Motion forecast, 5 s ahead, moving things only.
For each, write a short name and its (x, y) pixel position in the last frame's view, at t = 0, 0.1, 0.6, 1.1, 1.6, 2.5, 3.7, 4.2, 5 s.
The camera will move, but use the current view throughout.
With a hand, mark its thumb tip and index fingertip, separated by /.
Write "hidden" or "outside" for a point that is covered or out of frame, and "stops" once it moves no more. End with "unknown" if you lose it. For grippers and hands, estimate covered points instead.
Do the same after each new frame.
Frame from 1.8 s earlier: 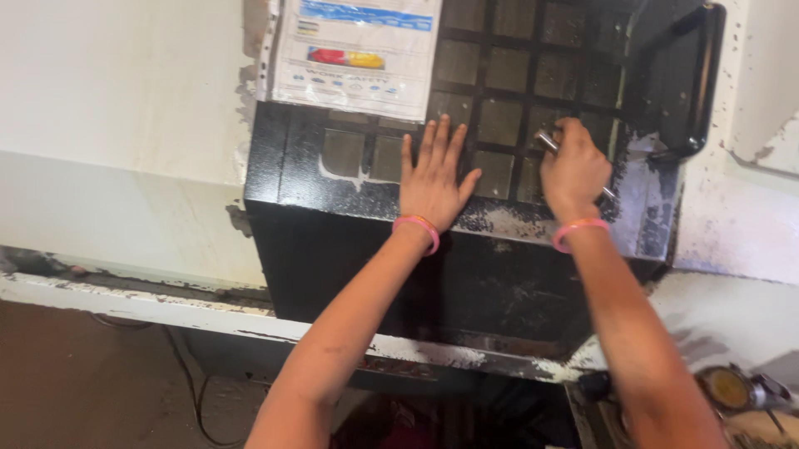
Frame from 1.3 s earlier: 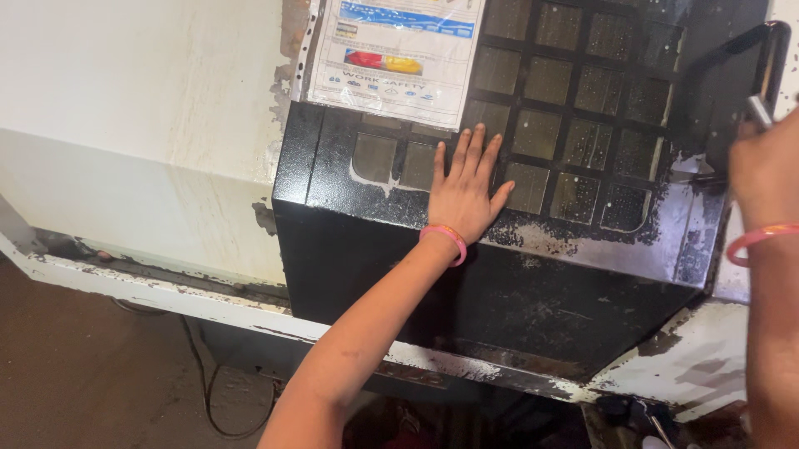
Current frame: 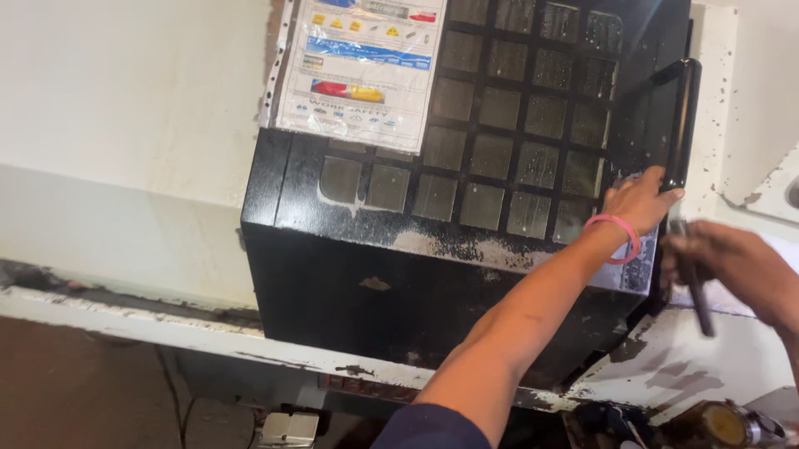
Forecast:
black sliding machine door with grid window: (459, 181) (443, 175) (304, 148) (167, 124) (189, 107) (196, 107) (203, 102) (198, 100) (191, 106)
steel rod: (693, 281) (668, 302) hidden hidden hidden hidden hidden hidden hidden
steel rod: hidden hidden hidden hidden (407, 114) (441, 130) (408, 128) (408, 149) (406, 150)
left hand: (699, 181)/(671, 157) (686, 176)/(657, 150) (524, 149)/(503, 127) (387, 134)/(370, 108) (342, 133)/(316, 114) (334, 165)/(314, 151) (333, 165)/(313, 147) (337, 160)/(317, 140) (343, 154)/(325, 134)
right hand: (680, 238)/(673, 249) (669, 273)/(656, 273) (520, 379)/(507, 396) (471, 366)/(462, 367) (444, 131)/(439, 139) (469, 126)/(455, 122) (424, 109)/(407, 119) (403, 127)/(422, 131) (396, 118)/(397, 123)

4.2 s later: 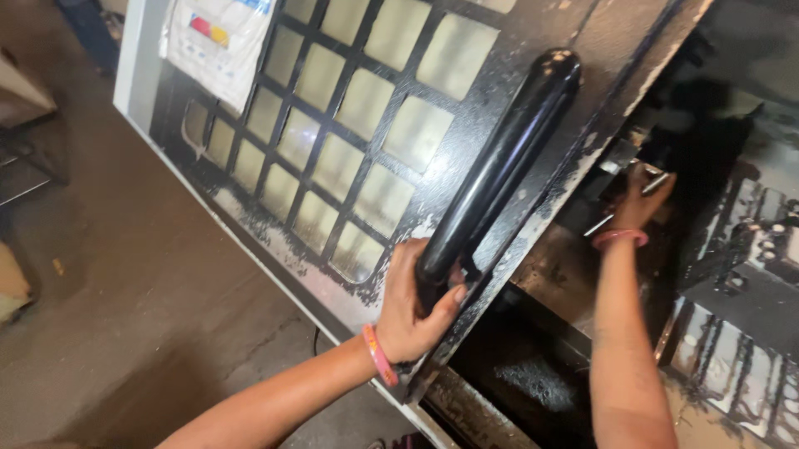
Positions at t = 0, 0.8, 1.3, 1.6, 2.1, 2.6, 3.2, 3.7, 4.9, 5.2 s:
black sliding machine door with grid window: (306, 181) (301, 186) (300, 177) (307, 180) (311, 177) (313, 174) (309, 176) (311, 182) (303, 195) (256, 178)
steel rod: (627, 205) (621, 209) (635, 198) (631, 199) (629, 198) (631, 203) (673, 218) outside (709, 222) (758, 340)
left hand: (461, 289)/(446, 248) (472, 287)/(459, 246) (467, 291)/(456, 245) (464, 292)/(450, 245) (457, 291)/(444, 249) (461, 310)/(446, 271) (480, 317)/(465, 280) (466, 309)/(457, 298) (461, 307)/(445, 263) (476, 289)/(457, 235)
right hand: (637, 164)/(672, 169) (632, 149)/(632, 150) (629, 155)/(675, 162) (627, 157)/(670, 163) (621, 155)/(667, 170) (626, 166)/(669, 174) (677, 183)/(670, 178) outside (681, 230)/(689, 208) (730, 328)/(746, 311)

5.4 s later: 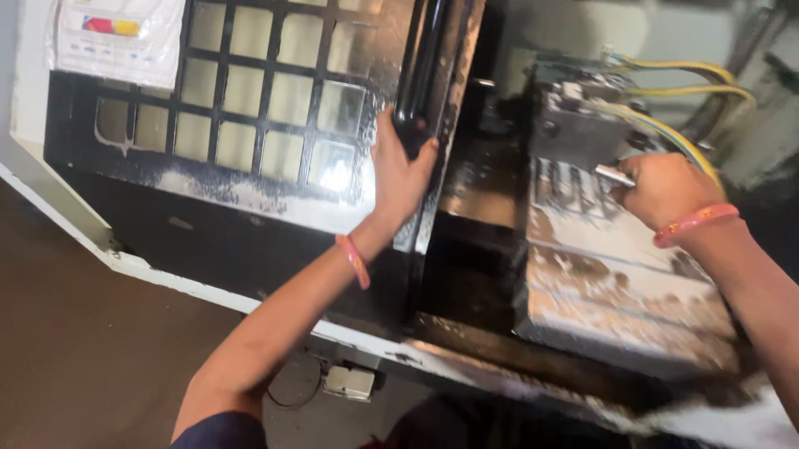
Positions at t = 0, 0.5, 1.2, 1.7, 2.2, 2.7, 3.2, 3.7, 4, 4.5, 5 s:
black sliding machine door with grid window: (215, 125) (291, 152) (508, 193) (554, 198) (547, 189) (541, 223) stops
steel rod: (637, 185) outside outside outside outside outside outside outside outside outside outside
left hand: (433, 142)/(396, 102) (548, 175)/(506, 104) (707, 270)/(758, 172) (769, 285)/outside outside (641, 320)/(680, 258) (547, 298)/(569, 246) (540, 291)/(567, 237) stops
right hand: (616, 196)/(623, 184) outside outside outside outside outside outside outside outside outside outside

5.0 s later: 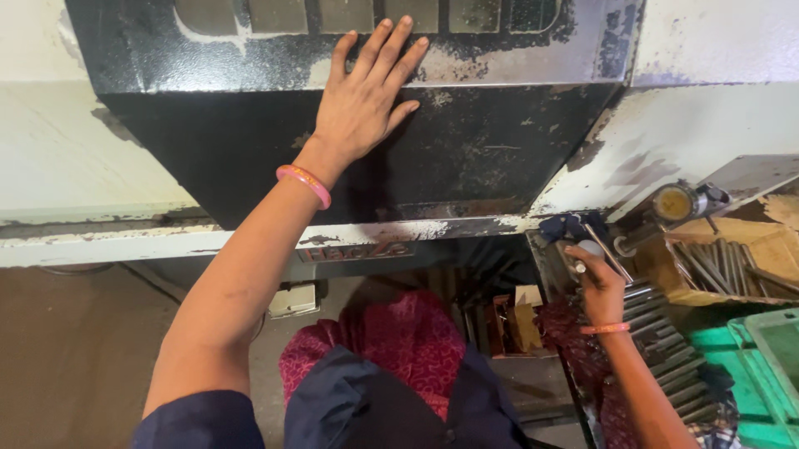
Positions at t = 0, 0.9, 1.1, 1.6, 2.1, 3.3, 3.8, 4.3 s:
steel rod: (578, 268) (553, 231) (644, 230) (517, 238) (543, 239) (557, 272) (532, 267) (520, 254)
left hand: (416, 106)/(421, 38) (517, 237)/(527, 202) (463, 162)/(491, 162) (486, 167)/(531, 164) (539, 210)/(581, 213) (559, 281)/(581, 264) (530, 279)/(548, 262) (521, 265)/(534, 245)
right hand: (584, 275)/(573, 251) (532, 238)/(529, 225) (606, 224)/(619, 215) (512, 236)/(514, 225) (537, 232)/(538, 218) (553, 274)/(552, 251) (525, 253)/(519, 236) (511, 246)/(505, 230)

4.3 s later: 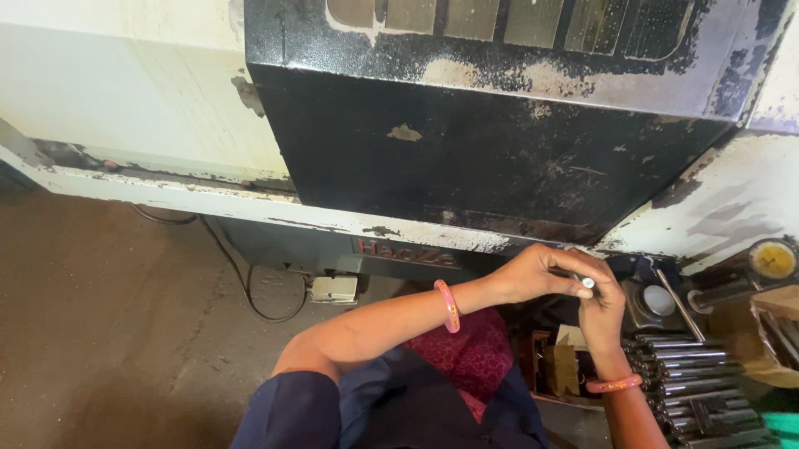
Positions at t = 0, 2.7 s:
steel rod: (586, 284) (676, 299)
right hand: (576, 275)/(573, 258) (675, 302)/(699, 291)

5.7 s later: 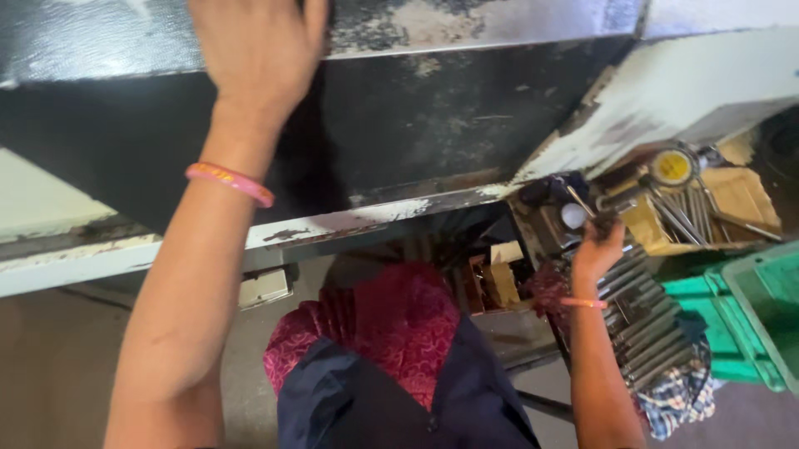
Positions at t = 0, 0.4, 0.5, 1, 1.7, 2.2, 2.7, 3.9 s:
steel rod: (584, 207) (632, 279) (632, 296) (630, 283) (470, 226) (433, 222) (432, 223) (756, 300)
small black snap gauge: hidden hidden hidden hidden (421, 213) (409, 205) (409, 206) (388, 258)
right hand: (589, 214)/(606, 202) (614, 282)/(624, 278) (613, 303)/(633, 299) (609, 290)/(633, 287) (463, 241)/(459, 226) (443, 234)/(426, 233) (441, 236)/(424, 240) (747, 304)/(750, 293)

